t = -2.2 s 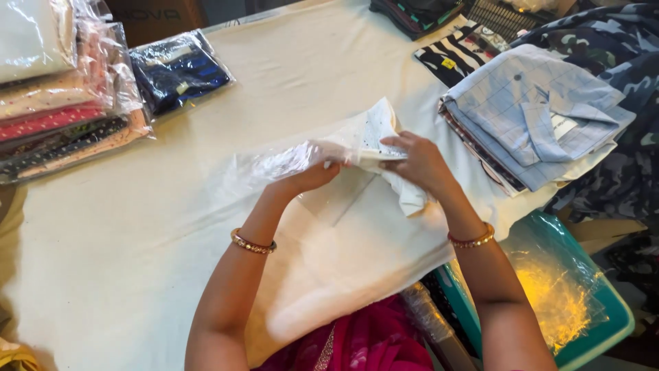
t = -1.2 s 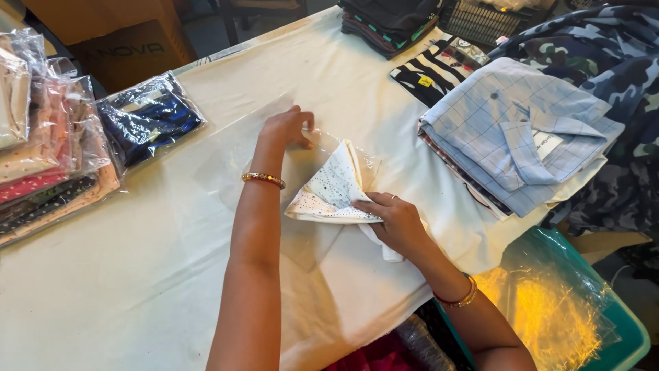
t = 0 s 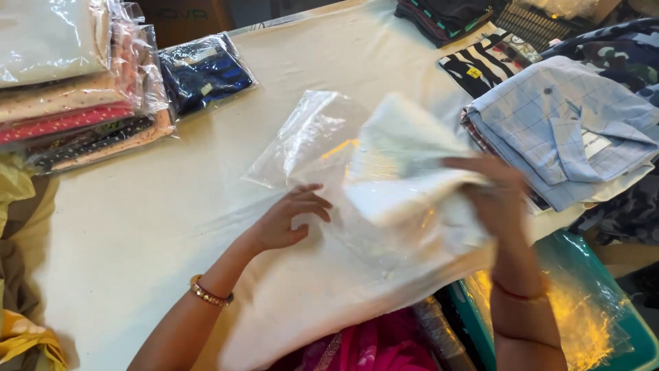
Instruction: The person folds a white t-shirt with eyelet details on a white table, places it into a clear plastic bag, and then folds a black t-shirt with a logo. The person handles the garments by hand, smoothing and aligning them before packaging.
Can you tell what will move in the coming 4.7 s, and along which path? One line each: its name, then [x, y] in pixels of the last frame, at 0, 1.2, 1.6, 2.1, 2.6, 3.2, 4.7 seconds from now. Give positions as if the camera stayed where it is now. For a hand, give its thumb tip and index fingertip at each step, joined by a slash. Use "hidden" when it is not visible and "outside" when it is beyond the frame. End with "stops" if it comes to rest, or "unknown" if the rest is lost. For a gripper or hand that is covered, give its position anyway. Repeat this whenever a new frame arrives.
white studded t-shirt: [410, 165] [437, 132] [427, 174] [417, 179] [388, 191] [372, 173] [374, 166]
clear plastic bag: [335, 175] [337, 154] [333, 144] [337, 147] [322, 137] [329, 136] [333, 149]
left hand: [300, 225]/[321, 218] [391, 206]/[380, 186] [368, 182]/[368, 183] [378, 169]/[377, 169] [393, 172]/[400, 165] [392, 172]/[395, 160] [387, 199]/[395, 189]
right hand: [466, 190]/[449, 163] [460, 150]/[454, 128] [454, 189]/[451, 166] [441, 204]/[430, 184] [411, 203]/[397, 181] [393, 199]/[396, 172] [396, 225]/[385, 208]

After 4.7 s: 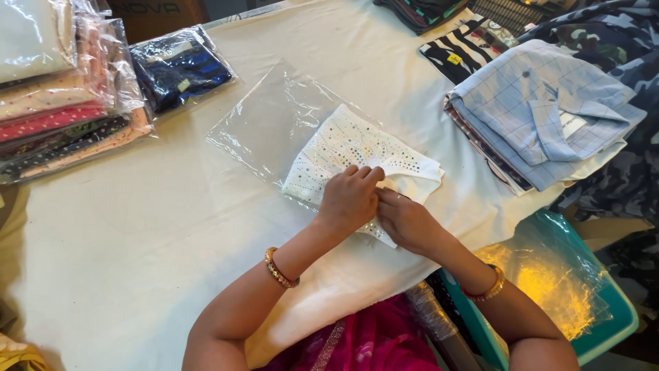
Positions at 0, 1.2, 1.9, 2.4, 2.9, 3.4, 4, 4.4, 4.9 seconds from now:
white studded t-shirt: [355, 160] [348, 165] [311, 144] [285, 134] [288, 137] [285, 136] [315, 138] stops
clear plastic bag: [314, 144] [309, 145] [294, 144] [288, 141] [293, 146] [299, 145] [327, 148] stops
left hand: [370, 193]/[378, 182] [353, 195]/[363, 188] [354, 201]/[361, 201] [354, 196]/[364, 192] [375, 213]/[376, 181] [373, 210]/[377, 185] [283, 144]/[270, 117] [282, 151]/[268, 126] [282, 153]/[267, 127]
right hand: [380, 218]/[369, 201] [378, 200]/[367, 189] [299, 180]/[279, 152] [265, 163]/[247, 136] [306, 160]/[291, 131] [301, 162]/[292, 156] [347, 186]/[340, 177] [352, 188]/[351, 179] [353, 193]/[343, 185]

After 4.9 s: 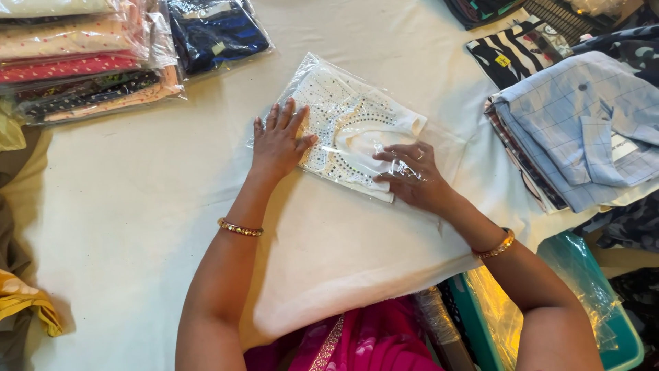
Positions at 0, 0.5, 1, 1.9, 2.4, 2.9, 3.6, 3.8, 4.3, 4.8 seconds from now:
white studded t-shirt: [350, 126] [350, 128] [349, 129] [332, 115] [328, 109] [325, 109] [324, 111] [324, 99] [317, 97] [318, 117]
clear plastic bag: [362, 136] [363, 140] [362, 139] [341, 137] [338, 134] [338, 133] [331, 133] [330, 120] [318, 98] [320, 117]
left hand: [317, 137]/[305, 107] [317, 139]/[305, 109] [317, 139]/[305, 109] [298, 89]/[304, 52] [330, 140]/[322, 106] [316, 163]/[302, 121] [288, 171]/[279, 141] [282, 165]/[279, 140] [265, 139]/[272, 131] [263, 160]/[254, 148]
right hand: [387, 188]/[379, 178] [398, 168]/[390, 157] [409, 152]/[409, 133] [473, 194]/[463, 185] [381, 134]/[372, 116] [384, 129]/[378, 107] [397, 163]/[373, 131] [400, 140]/[387, 119] [393, 122]/[395, 117] [390, 142]/[390, 128]

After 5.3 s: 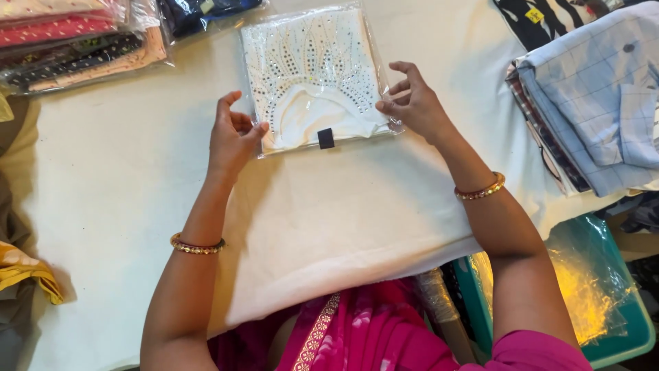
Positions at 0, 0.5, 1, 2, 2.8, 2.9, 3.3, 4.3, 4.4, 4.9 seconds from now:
white studded t-shirt: [314, 80] [312, 75] [322, 97] [325, 100] [328, 99] [326, 95] [322, 96] [323, 85] stops
clear plastic bag: [316, 80] [314, 75] [324, 96] [327, 100] [330, 99] [328, 96] [324, 97] [325, 86] stops
bagged blue and black striped shirt: [211, 12] [211, 12] [211, 12] [211, 12] [211, 12] [211, 12] [211, 12] [211, 12] [211, 12] outside
left hand: [269, 128]/[241, 98] [274, 135]/[245, 91] [280, 148]/[250, 97] [287, 147]/[249, 91] [295, 148]/[266, 95] [293, 146]/[270, 95] [323, 183]/[322, 127] [273, 117]/[282, 87] [242, 74]/[248, 48] [217, 17]/outside
right hand: [377, 106]/[391, 68] [365, 98]/[386, 57] [378, 123]/[385, 90] [373, 144]/[396, 105] [374, 137]/[387, 98] [375, 137]/[385, 99] [380, 184]/[371, 136] [354, 140]/[323, 123] [351, 140]/[323, 122] [353, 138]/[322, 117]

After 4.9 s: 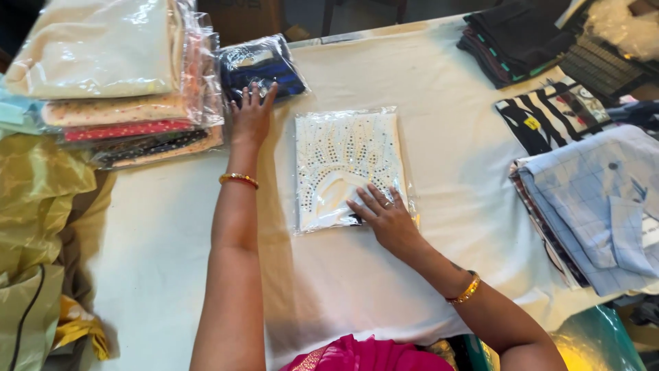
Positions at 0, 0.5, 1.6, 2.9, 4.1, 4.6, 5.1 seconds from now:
white studded t-shirt: [348, 170] [348, 170] [353, 186] [282, 105] [256, 134] stops
clear plastic bag: [351, 169] [351, 169] [354, 186] [282, 103] [257, 134] stops
bagged blue and black striped shirt: [261, 70] [335, 124] [357, 222] [268, 103] [241, 139] stops
left hand: [263, 111]/[272, 84] [314, 151]/[324, 138] [310, 207]/[293, 179] [260, 151]/[273, 130] [276, 157]/[264, 127] outside outside
right hand: [377, 217]/[350, 199] [378, 219]/[351, 201] [378, 238]/[394, 183] [324, 135]/[292, 116] [319, 142]/[312, 109] [367, 211]/[360, 184] [364, 209]/[357, 182]

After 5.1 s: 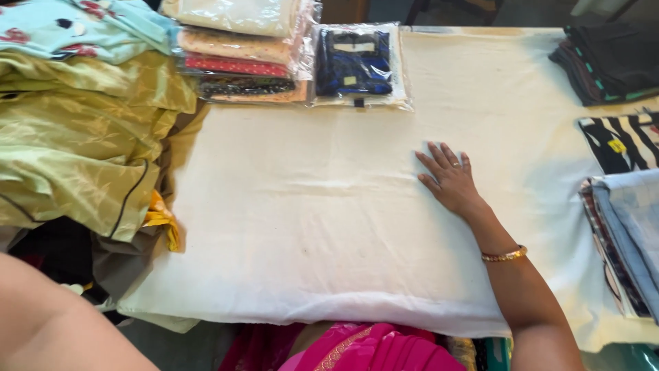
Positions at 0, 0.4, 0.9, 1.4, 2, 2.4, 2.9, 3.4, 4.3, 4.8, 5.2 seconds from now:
black t-shirt with logo: hidden [263, 137] [386, 198] [393, 196] [357, 154] [366, 174] [381, 161] [360, 173] [356, 156] [352, 156] [341, 149]
left hand: [44, 116]/[58, 97] [359, 232]/[363, 202] [362, 179]/[347, 155] [347, 168]/[346, 168] [268, 145]/[270, 129] [326, 169]/[334, 159] [293, 149]/[281, 144] [180, 155]/[162, 142] [276, 197]/[264, 167] [259, 187]/[262, 173] [217, 179]/[211, 165]
right hand: [421, 177]/[419, 153] [421, 178]/[418, 155] [451, 174]/[447, 137] [482, 153]/[482, 144] [452, 171]/[439, 155] [434, 180]/[441, 152] [517, 138]/[519, 138] outside [440, 204]/[449, 193] [440, 218]/[447, 192] [498, 186]/[488, 179]

